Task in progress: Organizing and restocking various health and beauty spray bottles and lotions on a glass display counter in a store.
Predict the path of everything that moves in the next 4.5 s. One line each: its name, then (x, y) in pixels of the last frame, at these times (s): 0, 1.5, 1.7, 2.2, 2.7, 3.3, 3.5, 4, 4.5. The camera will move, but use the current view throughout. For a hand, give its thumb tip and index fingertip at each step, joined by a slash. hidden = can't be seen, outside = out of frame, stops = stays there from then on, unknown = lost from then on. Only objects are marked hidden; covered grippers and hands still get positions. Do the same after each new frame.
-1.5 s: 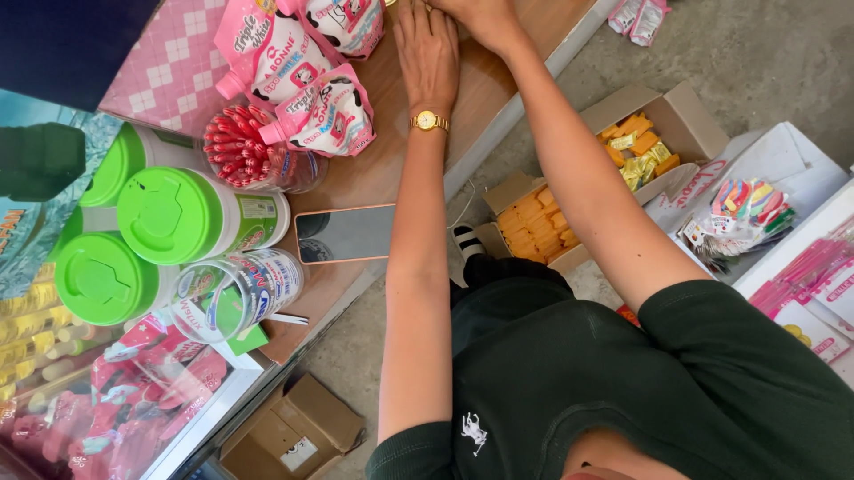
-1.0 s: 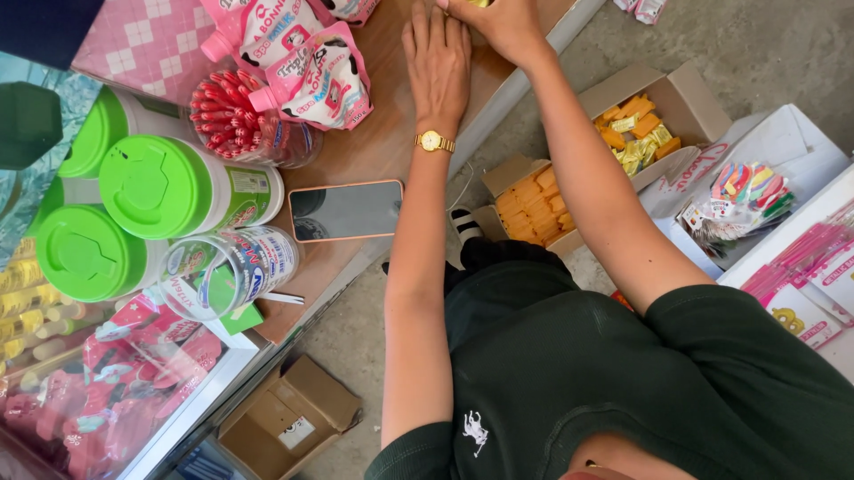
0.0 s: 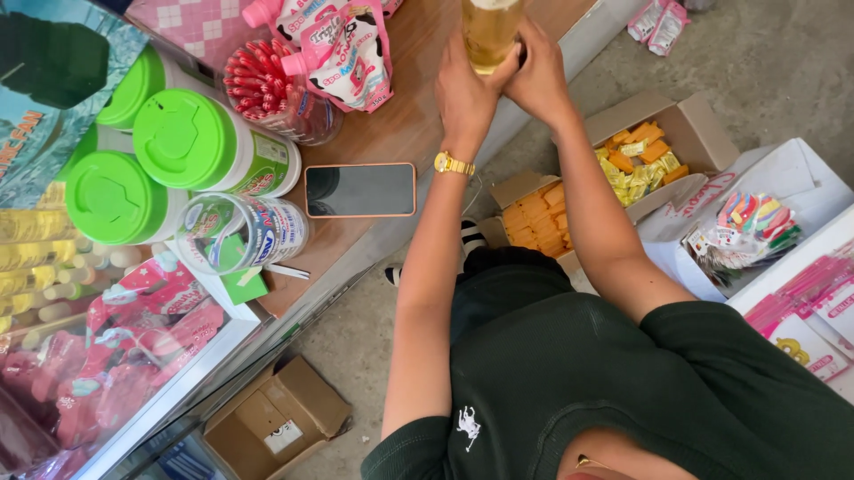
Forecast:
yellow oil bottle with marked orange cap: (491, 29) (120, 350) (56, 358) outside outside outside outside outside outside
left hand: (517, 51)/(466, 19) (182, 344)/(111, 344) (118, 347)/(79, 355) (41, 367)/(11, 379) (7, 375)/outside (33, 364)/outside (15, 373)/outside (24, 372)/outside (27, 377)/outside
right hand: (486, 62)/(500, 23) (177, 362)/(140, 320) (122, 371)/(96, 325) (60, 373)/(39, 345) (59, 361)/(27, 341) (39, 367)/outside (45, 369)/(1, 341) (40, 368)/outside (39, 373)/outside

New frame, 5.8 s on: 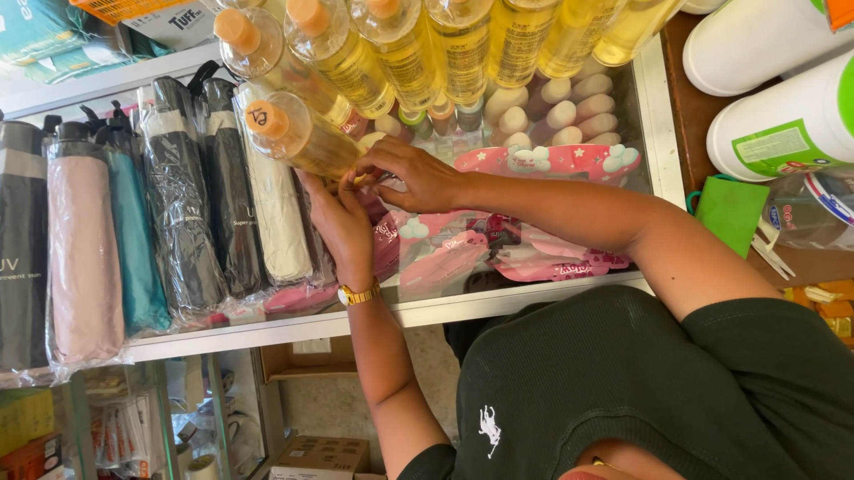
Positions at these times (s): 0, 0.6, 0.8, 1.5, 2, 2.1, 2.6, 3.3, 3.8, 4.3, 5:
yellow oil bottle with marked orange cap: (302, 137) (309, 123) (310, 123) (317, 124) (326, 137) (331, 141) (487, 111) stops
left hand: (341, 179)/(298, 160) (341, 172)/(302, 154) (343, 169)/(303, 154) (363, 165)/(313, 152) (366, 169)/(317, 162) (371, 174)/(339, 179) (400, 170)/(392, 180) (715, 244)/(705, 247) outside outside outside
right hand: (379, 191)/(360, 171) (387, 199)/(350, 173) (388, 197)/(352, 172) (393, 193)/(370, 166) (396, 194)/(371, 171) (401, 196)/(382, 184) (454, 206)/(444, 199) (734, 341)/(710, 335) outside outside outside

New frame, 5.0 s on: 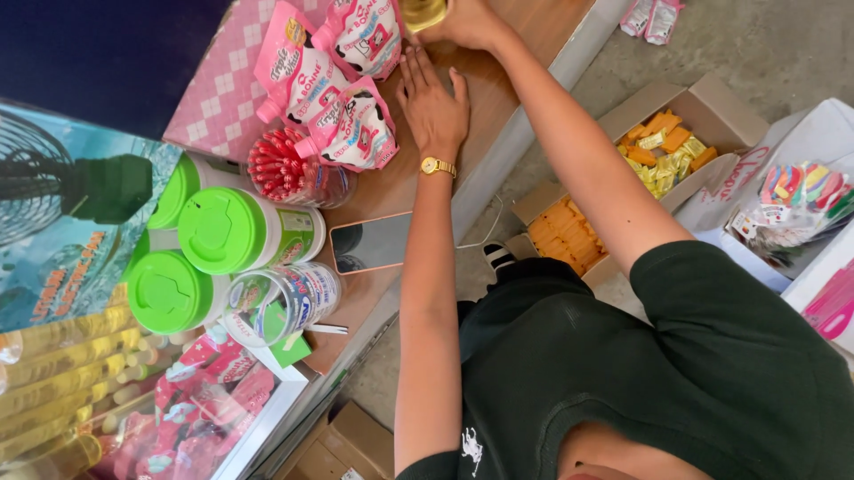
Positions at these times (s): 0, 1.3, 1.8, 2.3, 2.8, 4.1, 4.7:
yellow oil bottle with plain orange cap: (423, 11) (487, 119) (391, 313) (176, 393) (132, 361) (116, 360) (109, 362)
left hand: (453, 70)/(415, 47) (479, 187)/(439, 147) (381, 359)/(329, 347) (209, 421)/(158, 427) (167, 380)/(148, 378) (152, 371)/(135, 380) (148, 370)/(133, 380)
right hand: (416, 41)/(415, 10) (451, 180)/(463, 147) (372, 366)/(358, 322) (184, 442)/(166, 413) (132, 405)/(115, 372) (137, 377)/(117, 350) (137, 376)/(114, 351)

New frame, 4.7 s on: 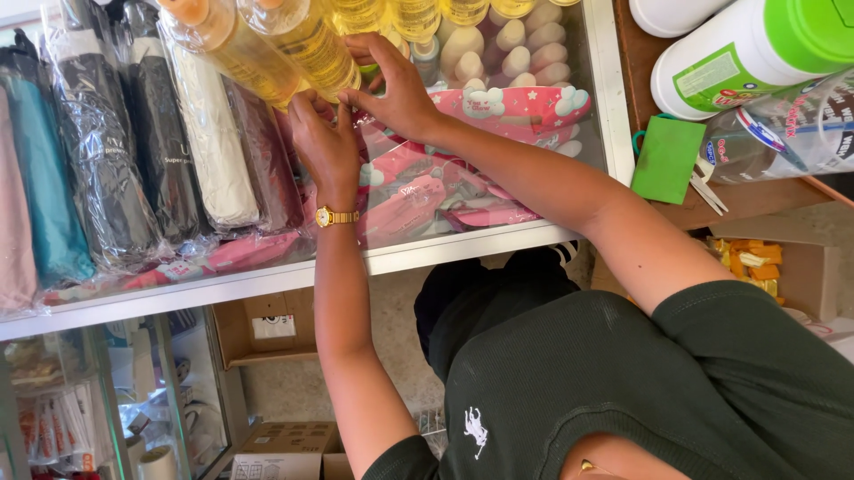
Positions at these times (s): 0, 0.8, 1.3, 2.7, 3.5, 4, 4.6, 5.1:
yellow oil bottle with plain orange cap: (304, 43) (270, 54) (271, 48) (290, 31) (282, 29) (273, 41) (273, 41) hidden
left hand: (344, 99)/(317, 93) (331, 113)/(301, 115) (333, 107)/(302, 110) (337, 85)/(309, 90) (329, 88)/(305, 87) (283, 66)/(278, 80) (564, 199)/(563, 200) outside
right hand: (340, 95)/(345, 37) (332, 95)/(337, 56) (337, 98)/(331, 54) (346, 74)/(345, 43) (354, 78)/(351, 80) (506, 170)/(499, 167) (724, 282)/(723, 278) outside

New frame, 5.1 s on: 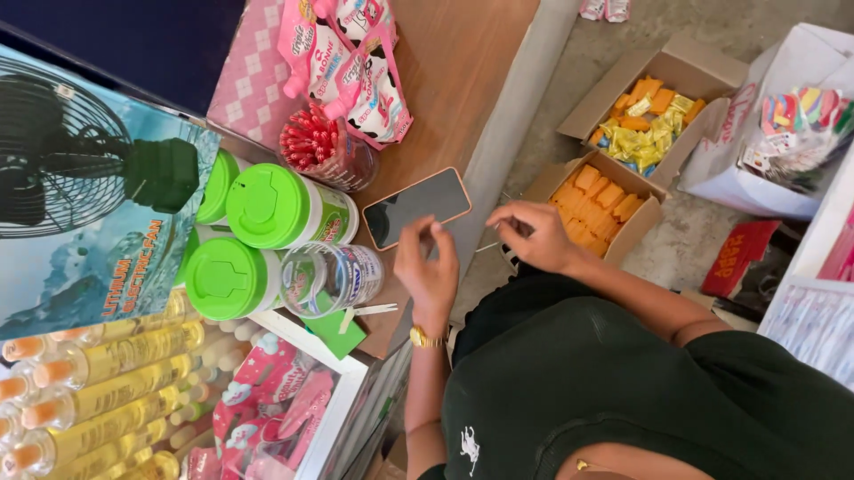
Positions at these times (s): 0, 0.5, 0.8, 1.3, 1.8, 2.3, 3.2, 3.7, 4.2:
pink pump lotion bottle: hidden hidden outside outside outside (442, 38) (441, 57) (480, 119) (352, 337)
left hand: (436, 225)/(431, 220) (487, 50)/(477, 30) outside outside (492, 2)/outside (468, 76)/(440, 53) (467, 99)/(445, 84) (478, 169)/(448, 149) (376, 388)/(333, 372)
right hand: (496, 226)/(490, 225) outside outside outside outside (462, 94)/(454, 35) (456, 109)/(460, 68) (474, 172)/(472, 137) (384, 371)/(359, 347)

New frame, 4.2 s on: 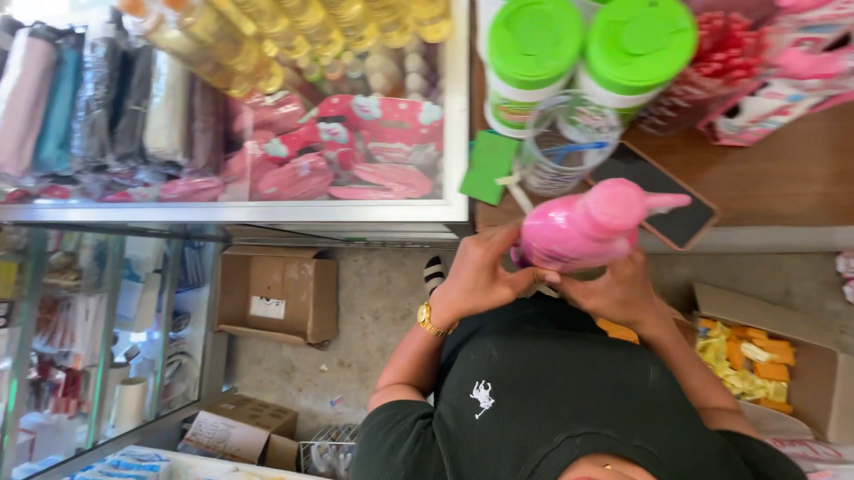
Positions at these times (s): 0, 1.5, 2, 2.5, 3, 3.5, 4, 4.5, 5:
pink pump lotion bottle: (580, 231) (240, 26) (249, 25) (262, 15) (278, 15) (314, 2) (373, 78) (373, 78) hidden
left hand: (554, 280)/(536, 230) (343, 128)/(313, 100) (351, 128)/(319, 98) (352, 131)/(321, 98) (346, 132)/(320, 99) (349, 128)/(338, 100) (387, 167)/(380, 151) (548, 223)/(556, 218) outside
right hand: (549, 275)/(560, 240) (339, 115)/(350, 74) (345, 111)/(362, 75) (350, 107)/(363, 80) (352, 105)/(360, 76) (360, 120)/(364, 84) (455, 246)/(454, 227) (560, 295)/(551, 272) (834, 194)/(841, 184)

